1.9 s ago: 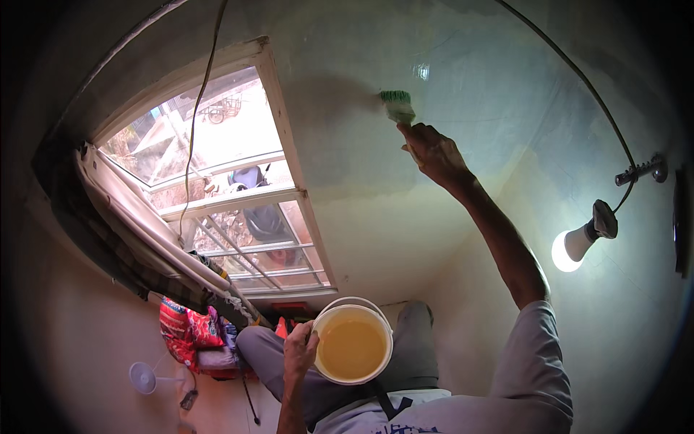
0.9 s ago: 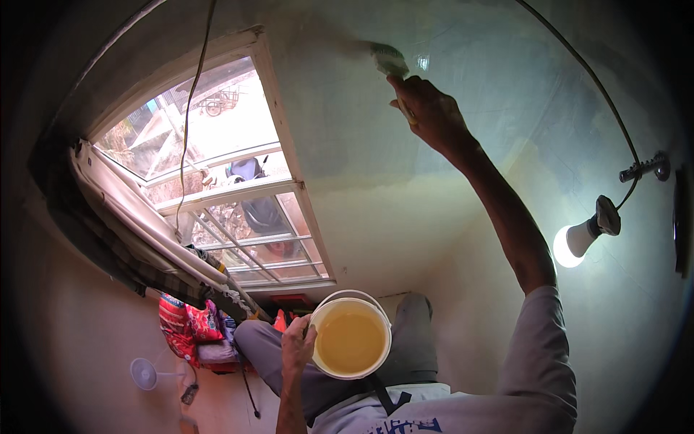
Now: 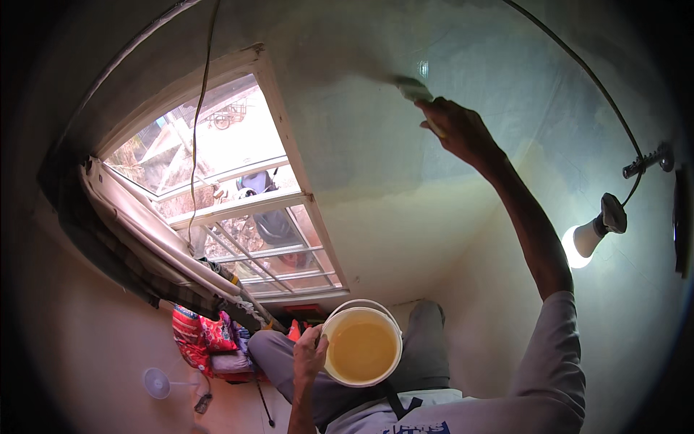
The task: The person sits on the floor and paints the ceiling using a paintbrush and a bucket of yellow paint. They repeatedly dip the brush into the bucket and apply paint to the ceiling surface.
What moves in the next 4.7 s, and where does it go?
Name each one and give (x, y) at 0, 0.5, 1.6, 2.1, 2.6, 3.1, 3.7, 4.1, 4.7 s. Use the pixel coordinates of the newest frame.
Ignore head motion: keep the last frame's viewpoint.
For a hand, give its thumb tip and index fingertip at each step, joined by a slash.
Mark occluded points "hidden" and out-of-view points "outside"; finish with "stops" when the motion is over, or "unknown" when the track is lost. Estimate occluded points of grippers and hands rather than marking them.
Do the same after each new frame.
green-bristled paintbrush: (418, 94) (421, 175) (431, 42) outside outside outside (421, 69) (429, 17) (414, 12)
right hand: (426, 124)/(420, 104) (427, 194)/(423, 181) (438, 69)/(432, 45) (414, 28)/(402, 4) (415, 1)/outside (424, 26)/(421, 4) (436, 105)/(425, 81) (443, 55)/(429, 30) (419, 47)/(411, 23)

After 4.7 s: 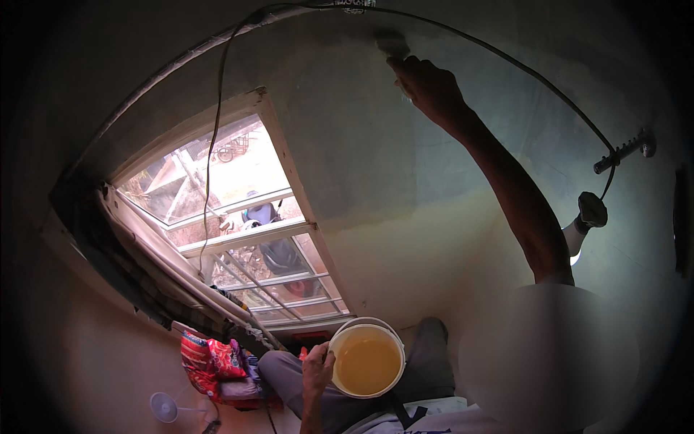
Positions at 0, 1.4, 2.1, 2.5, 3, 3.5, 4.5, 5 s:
green-bristled paintbrush: (396, 50) (411, 299) (373, 367) (369, 370) (404, 337) (432, 284) (435, 193) (440, 177)
right hand: (403, 82)/(394, 61) (438, 279)/(429, 282) (383, 371)/(372, 370) (377, 372)/(370, 370) (432, 325)/(420, 331) (455, 295)/(447, 286) (439, 204)/(440, 195) (444, 183)/(441, 175)

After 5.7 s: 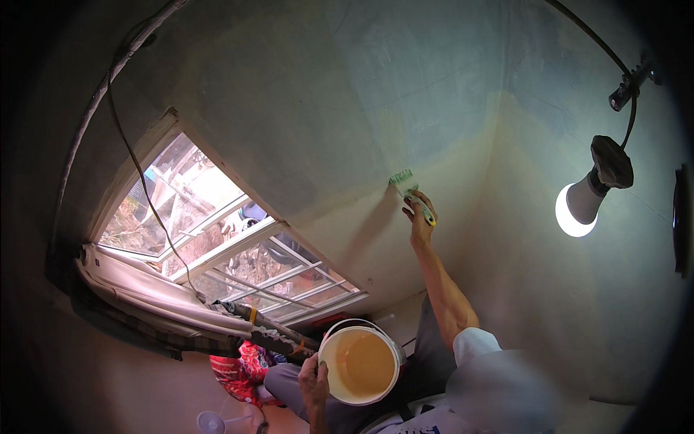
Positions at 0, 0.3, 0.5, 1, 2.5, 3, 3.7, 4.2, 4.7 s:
green-bristled paintbrush: (410, 190) (412, 195) (409, 183) (409, 186) (402, 173) (402, 172) (404, 161) (403, 142) (385, 119)
right hand: (414, 200)/(414, 191) (416, 201)/(415, 192) (414, 194)/(413, 184) (413, 197)/(412, 188) (407, 182)/(405, 173) (403, 175)/(403, 167) (409, 166)/(407, 157) (412, 154)/(410, 144) (391, 127)/(391, 119)

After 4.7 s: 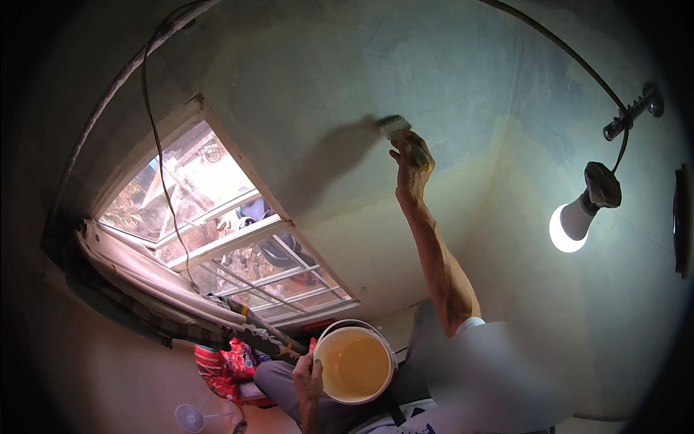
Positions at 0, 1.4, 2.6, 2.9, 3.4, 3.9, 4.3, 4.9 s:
green-bristled paintbrush: (399, 132) (409, 169) (399, 167) (386, 98) (394, 200) (384, 79) (404, 129) (395, 92)
right hand: (404, 140)/(404, 133) (412, 172)/(411, 165) (412, 183)/(404, 183) (408, 130)/(395, 128) (407, 215)/(399, 214) (408, 111)/(390, 107) (415, 147)/(408, 145) (410, 119)/(402, 117)

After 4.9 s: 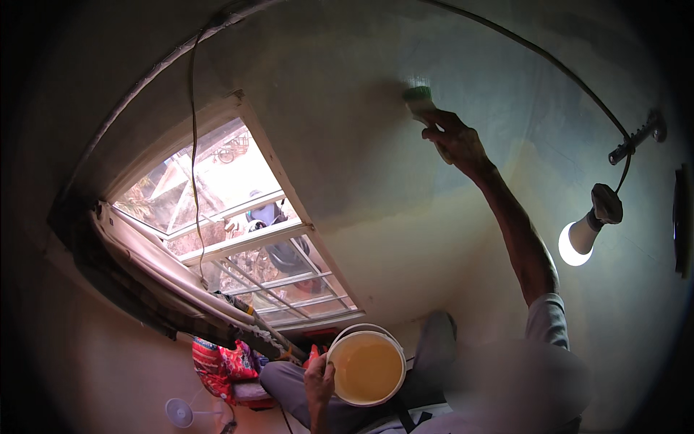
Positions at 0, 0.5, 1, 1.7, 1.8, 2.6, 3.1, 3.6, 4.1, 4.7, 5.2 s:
green-bristled paintbrush: (424, 110) (413, 42) (420, 95) (405, 71) (411, 116) (407, 60) (395, 15) (395, 9) (399, 76) (409, 75) (375, 4)
white bucket of yellow paint: (365, 368) (364, 366) (365, 366) (363, 366) (364, 366) (364, 366) (363, 366) (365, 364) (365, 349) (365, 344) (365, 353)
right hand: (436, 136)/(429, 133) (425, 62)/(421, 57) (434, 115)/(426, 110) (421, 101)/(411, 95) (426, 139)/(418, 135) (421, 80)/(412, 76) (395, 22)/(384, 11) (407, 42)/(394, 33) (414, 101)/(401, 94) (422, 99)/(410, 93) (387, 40)/(375, 31)

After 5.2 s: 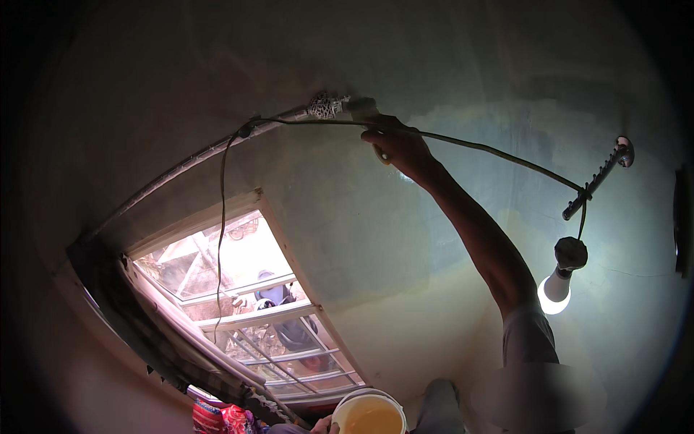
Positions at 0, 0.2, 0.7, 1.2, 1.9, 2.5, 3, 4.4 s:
green-bristled paintbrush: (367, 116) (380, 170) (315, 136) (315, 155) (287, 144) (292, 111) (298, 107) (330, 132)
right hand: (377, 148)/(368, 141) (393, 191)/(385, 188) (326, 152)/(316, 148) (330, 187)/(320, 182) (299, 170)/(297, 168) (300, 144)/(289, 137) (308, 148)/(297, 139) (341, 160)/(331, 153)

